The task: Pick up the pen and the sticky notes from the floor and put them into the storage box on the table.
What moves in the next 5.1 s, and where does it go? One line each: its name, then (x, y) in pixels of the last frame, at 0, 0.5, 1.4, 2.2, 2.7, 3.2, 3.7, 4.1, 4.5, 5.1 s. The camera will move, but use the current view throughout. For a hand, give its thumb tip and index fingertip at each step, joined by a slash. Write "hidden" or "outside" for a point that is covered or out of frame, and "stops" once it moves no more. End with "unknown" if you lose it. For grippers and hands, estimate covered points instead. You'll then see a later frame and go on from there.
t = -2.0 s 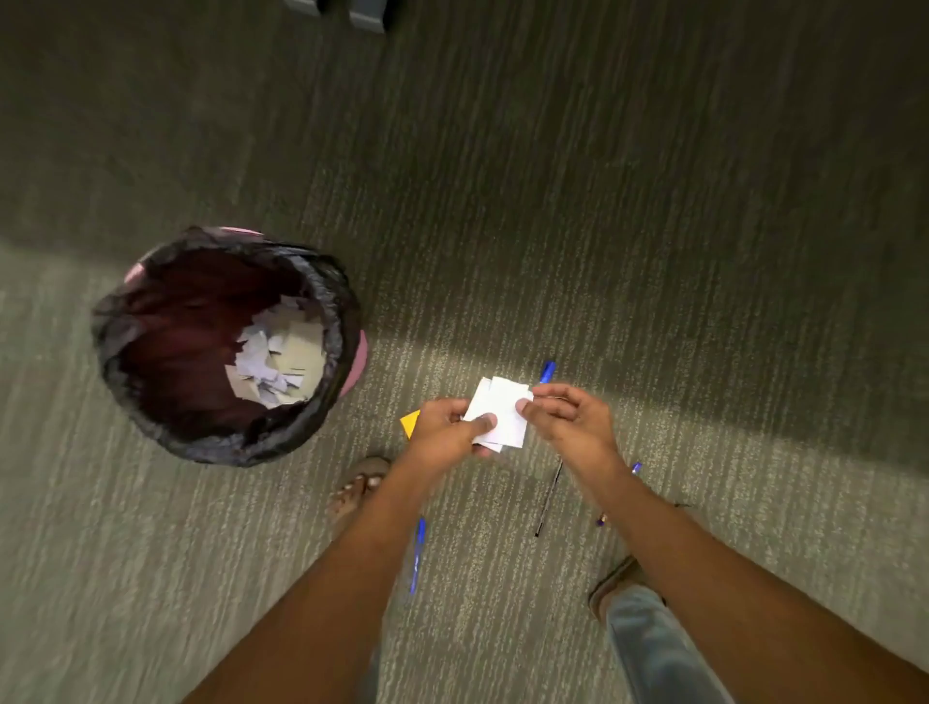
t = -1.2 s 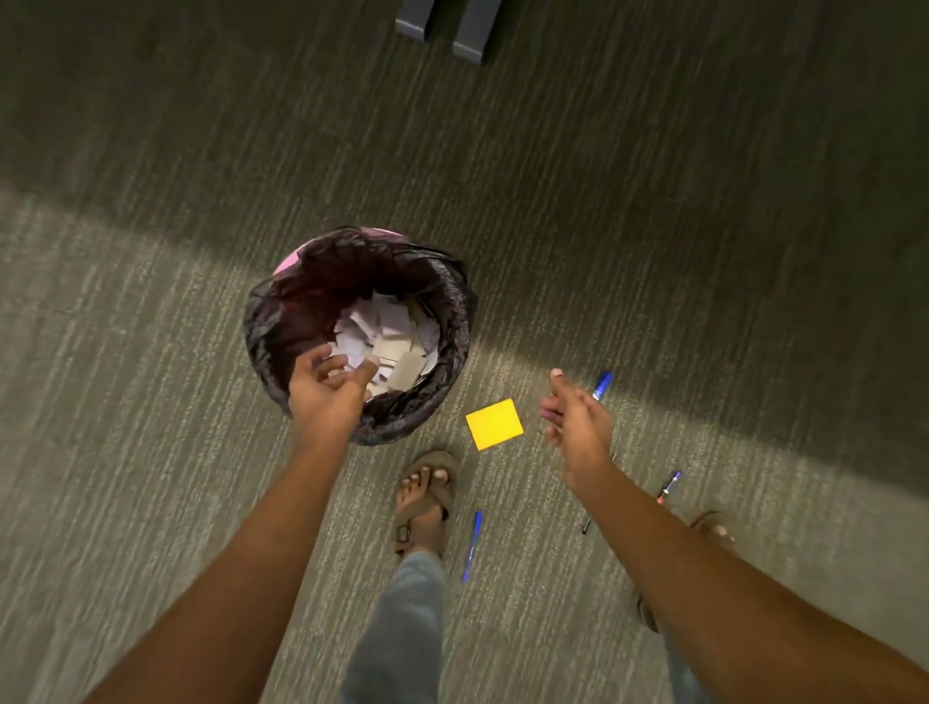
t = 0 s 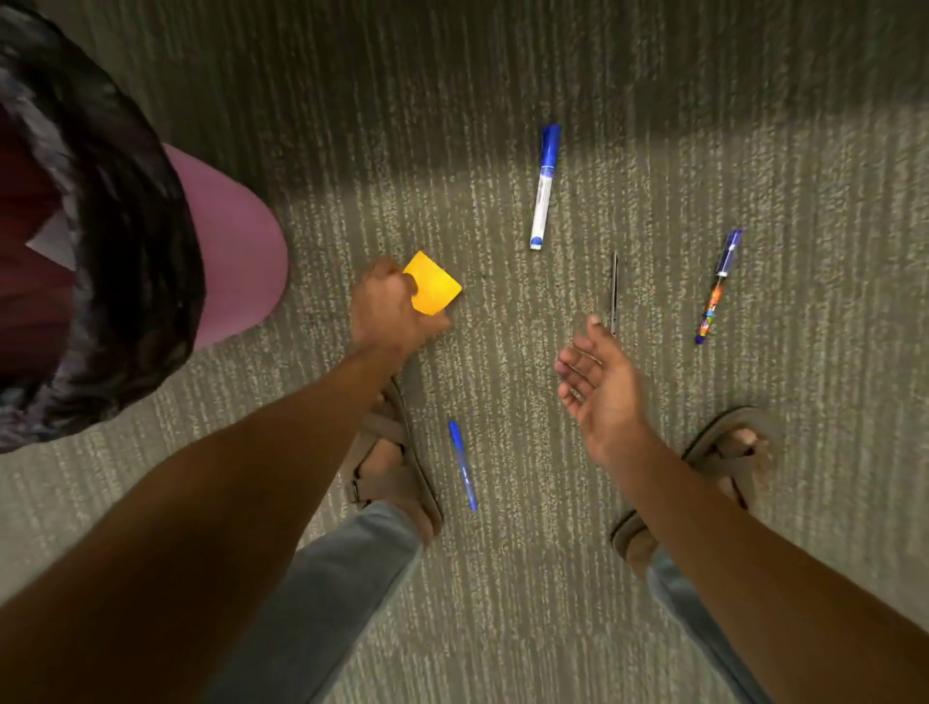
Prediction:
yellow-orange sticky note pad: (431, 283) (474, 222) (426, 308) (493, 317) (525, 311) (549, 298) (603, 286) (770, 211) hidden hidden
blue ballpoint pen: (463, 464) (463, 464) (465, 467) (613, 372) (725, 322) (723, 287) (734, 285) outside hidden hidden
purple-capped pen with colorful orange barrel: (717, 287) (717, 287) (717, 287) (717, 287) (717, 287) (720, 279) (726, 285) outside hidden hidden
left hand: (444, 313)/(412, 302) (443, 207)/(517, 195) (436, 303)/(436, 307) (474, 322)/(452, 291) (500, 307)/(493, 299) (525, 295)/(520, 284) (575, 283)/(572, 270) (726, 185)/(716, 164) unknown
right hand: (584, 320)/(565, 337) (650, 245)/(607, 279) (451, 440)/(476, 435) (608, 378)/(620, 375) (717, 315)/(734, 316) (719, 278)/(732, 276) (729, 284)/(742, 281) outside unknown

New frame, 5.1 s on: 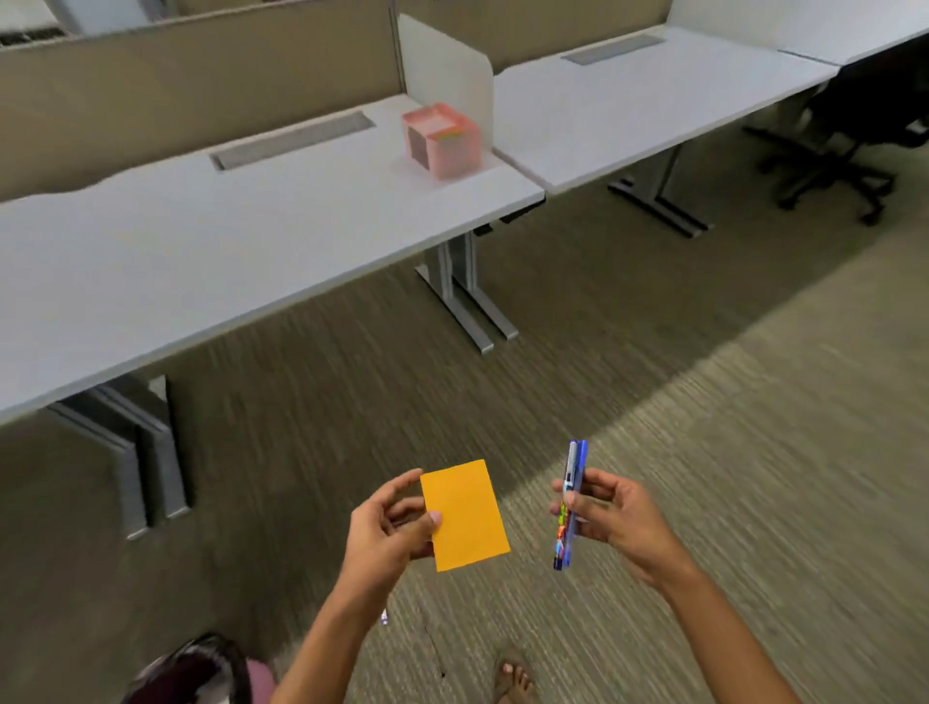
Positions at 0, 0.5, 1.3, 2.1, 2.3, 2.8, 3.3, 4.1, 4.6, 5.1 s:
yellow-orange sticky note pad: (466, 515) (502, 430) (493, 248) (479, 163) (470, 149) (429, 100) (439, 116) (444, 128) stops
blue ballpoint pen: (576, 502) (586, 436) (541, 239) (529, 122) (524, 122) (485, 87) (471, 52) (437, 80) (444, 98) (445, 101)
purple-capped pen with colorful orange barrel: (566, 505) (575, 443) (534, 242) (524, 128) (519, 126) (481, 90) (467, 56) (434, 82) (440, 101) (441, 103)
left hand: (437, 519)/(425, 476) (479, 436)/(469, 391) (473, 235)/(469, 218) (461, 155)/(452, 146) (454, 142)/(445, 131) (412, 90)/(408, 83) (424, 108)/(424, 104) (429, 122)/(431, 118) (408, 119)/(413, 116) (413, 103)/(408, 108)
right hand: (565, 500)/(560, 482) (576, 436)/(567, 395) (531, 241)/(526, 204) (520, 127)/(505, 103) (515, 124)/(502, 101) (478, 90)/(471, 67) (466, 56)/(465, 33) (431, 88)/(424, 65) (435, 90)/(433, 88) (430, 60)/(433, 68)

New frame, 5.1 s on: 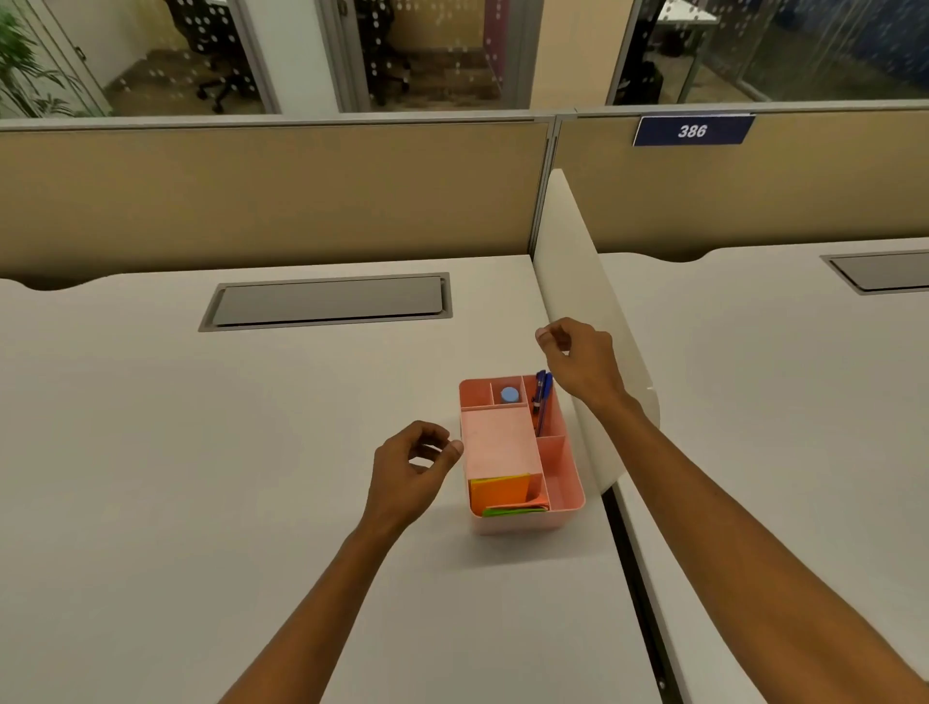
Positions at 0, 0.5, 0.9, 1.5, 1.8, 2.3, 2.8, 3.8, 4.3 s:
left hand: (456, 442)/(446, 439) (408, 517)/(412, 520) outside outside outside outside outside outside outside
right hand: (542, 332)/(547, 334) (462, 449)/(482, 441) (380, 660)/(402, 606) outside outside outside outside outside outside

